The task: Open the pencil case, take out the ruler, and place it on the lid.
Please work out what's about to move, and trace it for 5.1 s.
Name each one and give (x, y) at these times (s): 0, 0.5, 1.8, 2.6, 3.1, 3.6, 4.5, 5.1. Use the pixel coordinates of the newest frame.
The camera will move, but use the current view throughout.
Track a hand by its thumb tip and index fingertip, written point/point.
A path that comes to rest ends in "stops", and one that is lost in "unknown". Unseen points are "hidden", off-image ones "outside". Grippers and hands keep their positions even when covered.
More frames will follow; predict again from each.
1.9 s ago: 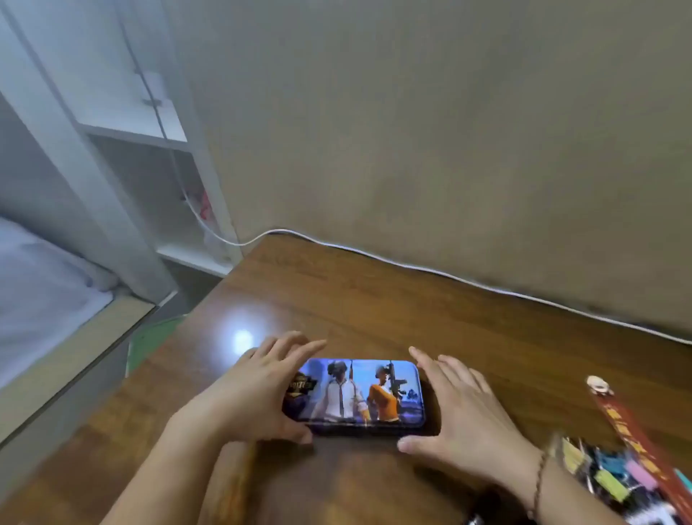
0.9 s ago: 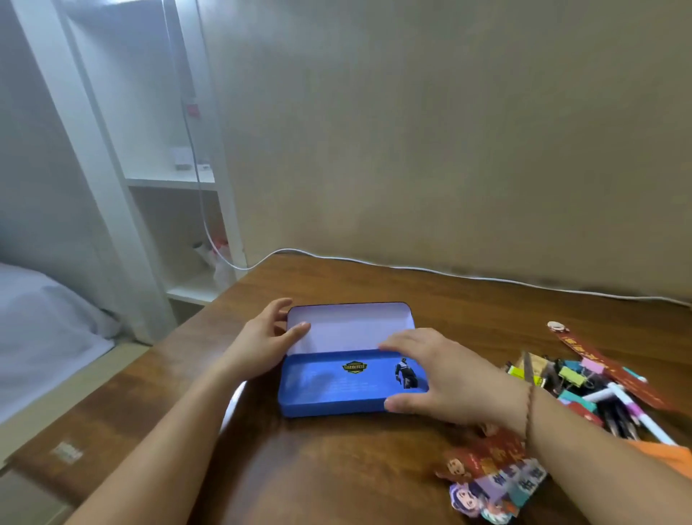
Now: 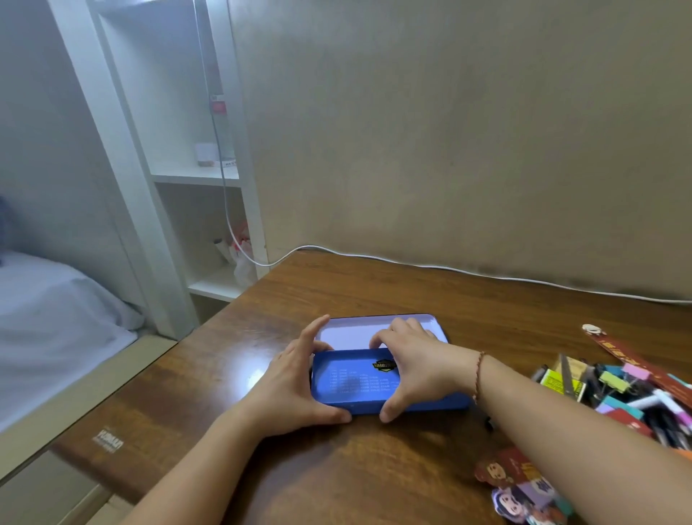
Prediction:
blue tin pencil case with hinged lid: (384, 364) (382, 364) (403, 352) stops
blue inner tray: (385, 378) (386, 374) (378, 432) stops
red bookmark with brown-haired figure: (517, 465) (517, 465) (517, 465) (567, 423) (603, 331) (462, 332) (446, 327) hidden
lilac bookmark: (537, 493) (537, 493) (537, 493) (537, 493) (537, 493) (548, 431) (582, 401) (503, 356)
left hand: (350, 420)/(331, 315) (352, 422)/(314, 305) (451, 308)/(455, 286) (492, 318)/(507, 328) (494, 310)/(501, 300) (494, 323)/(515, 322) (470, 315)/(492, 311) (522, 344)/(552, 360)
right hand: (376, 417)/(366, 343) (382, 415)/(370, 342) (565, 403)/(543, 383) (621, 419)/(640, 425) (681, 380)/(663, 371) (593, 420)/(583, 395) (655, 430)/(654, 424) (596, 395)/(608, 385)

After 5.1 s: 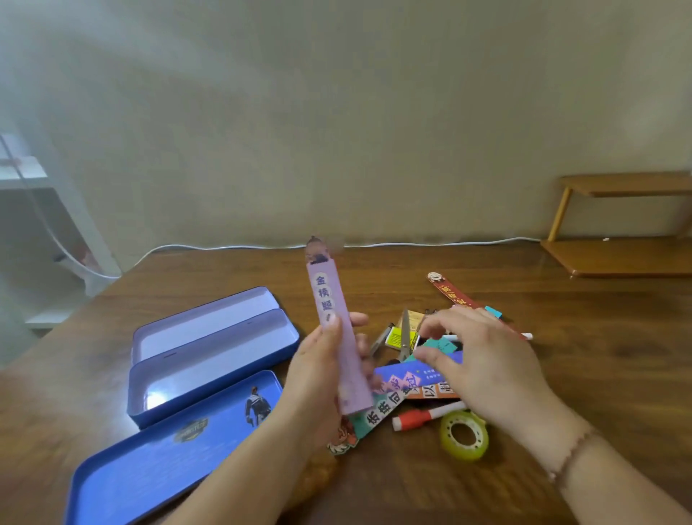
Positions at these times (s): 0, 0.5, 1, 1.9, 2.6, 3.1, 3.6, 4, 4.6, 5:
lilac bookmark: (338, 327) (318, 315) (332, 307) hidden hidden hidden hidden hidden hidden hidden
dark blue bookmark with pink diamonds: (413, 375) (397, 379) (451, 294) (322, 299) (363, 325) (382, 313) (400, 301) (413, 292) (379, 300) hidden
teal bookmark with lion: (387, 401) (387, 401) (387, 401) (392, 399) (391, 330) (351, 308) (405, 313) (378, 419) (372, 406) (369, 394)
orange bookmark: (435, 391) (435, 391) (435, 391) (435, 391) (445, 380) (449, 374) (427, 329) (396, 324) (367, 315) (346, 289)
dark red bookmark with gold lettering: (467, 302) (467, 302) (467, 302) (467, 302) (467, 302) (467, 302) (467, 302) (467, 302) (488, 248) (369, 293)
left hand: (343, 312)/(372, 321) (316, 303)/(346, 306) (337, 304)/(367, 309) (327, 302)/(360, 314) (388, 346)/(403, 338) (334, 303)/(381, 336) (397, 337)/(434, 360) (392, 327)/(420, 363) (360, 321)/(406, 347) (358, 318)/(405, 332)
right hand: (407, 345)/(417, 333) (409, 372)/(405, 341) (462, 308)/(464, 313) (406, 367)/(405, 360) (399, 335)/(404, 350) (434, 367)/(453, 359) (430, 321)/(427, 332) (481, 300)/(489, 311) (529, 287)/(523, 293) (382, 361)/(397, 388)

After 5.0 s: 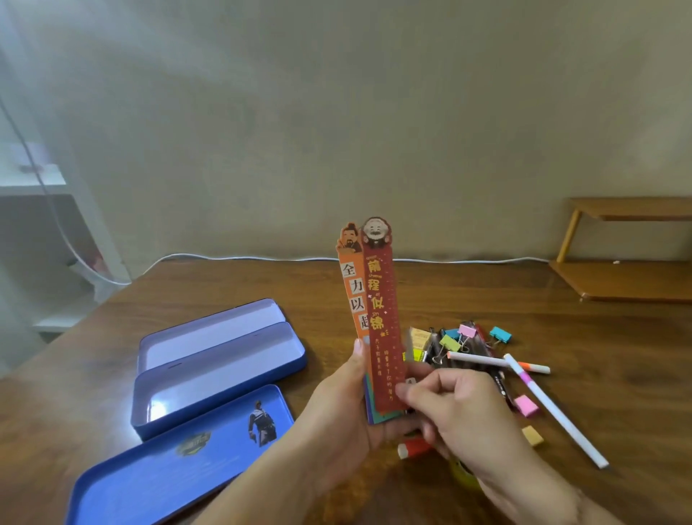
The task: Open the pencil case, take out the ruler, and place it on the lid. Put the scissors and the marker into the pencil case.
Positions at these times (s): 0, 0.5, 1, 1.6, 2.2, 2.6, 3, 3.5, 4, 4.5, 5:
orange bookmark: (357, 308) (454, 335) hidden hidden hidden hidden hidden hidden hidden hidden hidden
dark red bookmark with gold lettering: (383, 316) (467, 362) (471, 384) (410, 326) (178, 379) (159, 380) (158, 377) (189, 372) (182, 378) (182, 399) (182, 399)
black-handled scissors: (410, 352) (410, 352) (410, 352) (410, 352) (410, 352) (410, 352) (410, 352) (410, 352) (410, 352) (375, 400) (356, 366)
left hand: (366, 336)/(413, 352) (412, 369)/(450, 426) (427, 387)/(457, 422) (399, 360)/(411, 325) (160, 372)/(169, 359) (174, 404)/(179, 363) (172, 402)/(177, 373) (178, 397)/(184, 372) (180, 399)/(176, 379) (191, 405)/(192, 379) (151, 362)/(147, 351)
right hand: (389, 381)/(404, 410) (470, 332)/(534, 259) (493, 316)/(500, 313) (383, 354)/(396, 324) (246, 353)/(231, 350) (222, 365)/(212, 355) (230, 335)/(232, 330) (270, 353)/(275, 335) (298, 321)/(297, 305) (393, 381)/(401, 371) (373, 354)/(384, 329)

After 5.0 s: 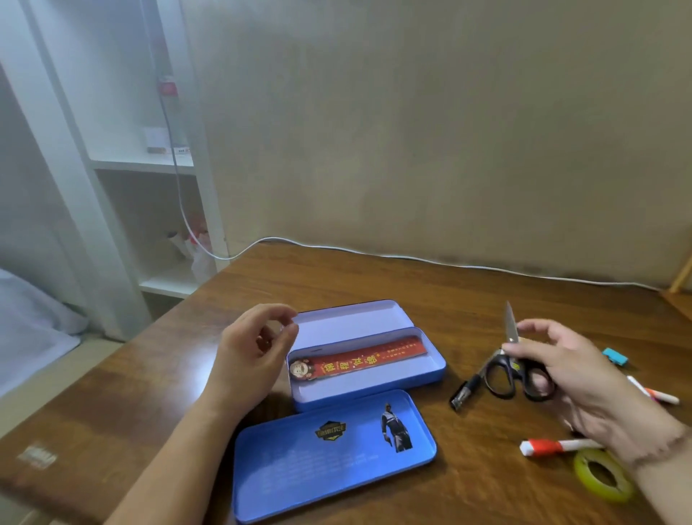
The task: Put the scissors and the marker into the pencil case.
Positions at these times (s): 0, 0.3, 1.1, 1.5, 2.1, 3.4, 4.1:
black-handled scissors: (516, 357) (375, 330) (345, 325) (338, 372) (347, 386) stops
white marker with red cap: (562, 445) (562, 445) (562, 445) hidden hidden (417, 342) (335, 354)
left hand: (296, 327)/(298, 316) (358, 391)/(344, 333) (294, 310)/(312, 321) (309, 337)/(320, 339) (322, 362)/(325, 355) (294, 359)/(309, 347) (305, 357)/(311, 356)
right hand: (501, 352)/(507, 331) (369, 322)/(414, 278) (375, 324)/(355, 322) (356, 356)/(341, 356) (363, 345)/(346, 336) (413, 342)/(400, 330) (330, 351)/(327, 348)

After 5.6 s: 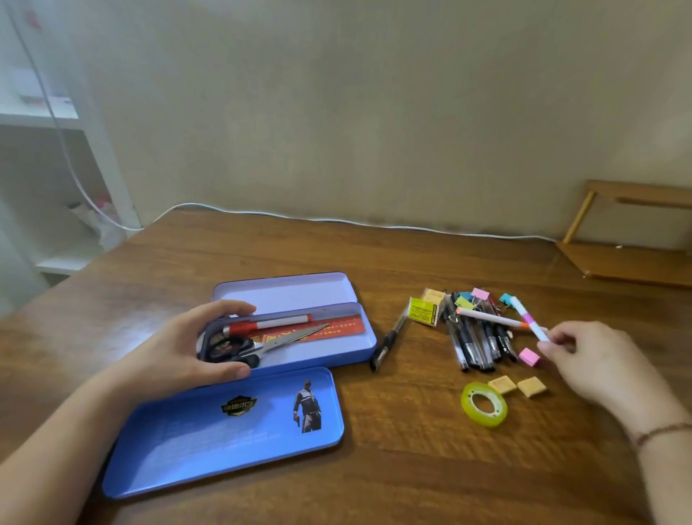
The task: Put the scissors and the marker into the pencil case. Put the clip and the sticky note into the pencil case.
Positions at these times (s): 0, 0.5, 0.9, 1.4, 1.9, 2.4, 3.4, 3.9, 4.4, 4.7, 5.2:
white pen with pink band: (537, 328) (309, 328) (287, 328) (291, 330) (297, 330) stops
white pen with orange band: (500, 319) (500, 319) (500, 319) (500, 319) (499, 320) (498, 320) (295, 333) (327, 327) stops
turquoise binder clip: (507, 300) (507, 300) (507, 300) (507, 300) (507, 300) (507, 300) (507, 300) (511, 300) (514, 300) (517, 300) (529, 308)
yellow-green binder clip: (464, 304) (464, 304) (464, 304) (464, 304) (464, 304) (464, 304) (464, 304) (464, 304) (468, 306) (472, 312) (479, 324)
left hand: (248, 375)/(257, 311) (256, 374)/(265, 325) (254, 373)/(264, 338) (253, 370)/(270, 337) (251, 378)/(270, 335) (251, 376)/(271, 336) (252, 386)/(271, 332) (330, 340)/(331, 300) (466, 303)/(466, 287) (473, 298)/(475, 280) (490, 320)/(502, 308)
right hand: (539, 339)/(541, 345) (329, 323)/(324, 319) (300, 314)/(295, 311) (304, 331)/(293, 324) (389, 272)/(381, 265) (504, 323)/(497, 320) (300, 324)/(302, 317) (470, 320)/(465, 316) (510, 311)/(503, 293) (521, 310)/(514, 285) (527, 310)/(530, 294)

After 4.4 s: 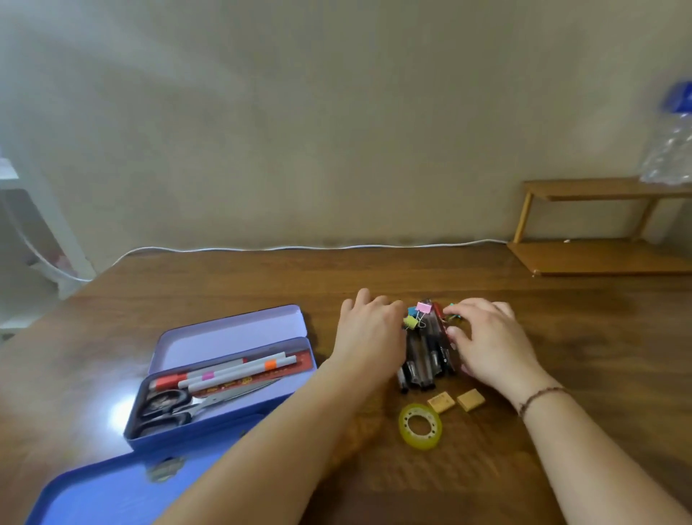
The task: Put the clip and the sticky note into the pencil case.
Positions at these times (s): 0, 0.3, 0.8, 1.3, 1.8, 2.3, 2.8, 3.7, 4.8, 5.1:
turquoise binder clip: (450, 311) (457, 310) (468, 317) (389, 318) (289, 343) (287, 347) stops
yellow-green binder clip: (411, 322) (412, 328) (415, 340) (347, 405) (348, 408) (348, 408) (348, 408) (295, 361) (300, 384) (300, 385)
left hand: (403, 320)/(404, 303) (414, 313)/(416, 294) (419, 337)/(429, 323) (358, 377)/(370, 367) (271, 352)/(277, 343) (265, 358)/(274, 351) (268, 361)/(283, 352) (277, 380)/(284, 374) (280, 372)/(297, 383) (282, 370)/(296, 383)
right hand: (449, 322)/(443, 304) (461, 319)/(455, 294) (468, 318)/(469, 301) (396, 328)/(393, 316) (293, 333)/(290, 335) (285, 332)/(286, 333) (287, 335)/(286, 331) (289, 369)/(286, 359) (284, 393)/(292, 385) (285, 393)/(294, 386)

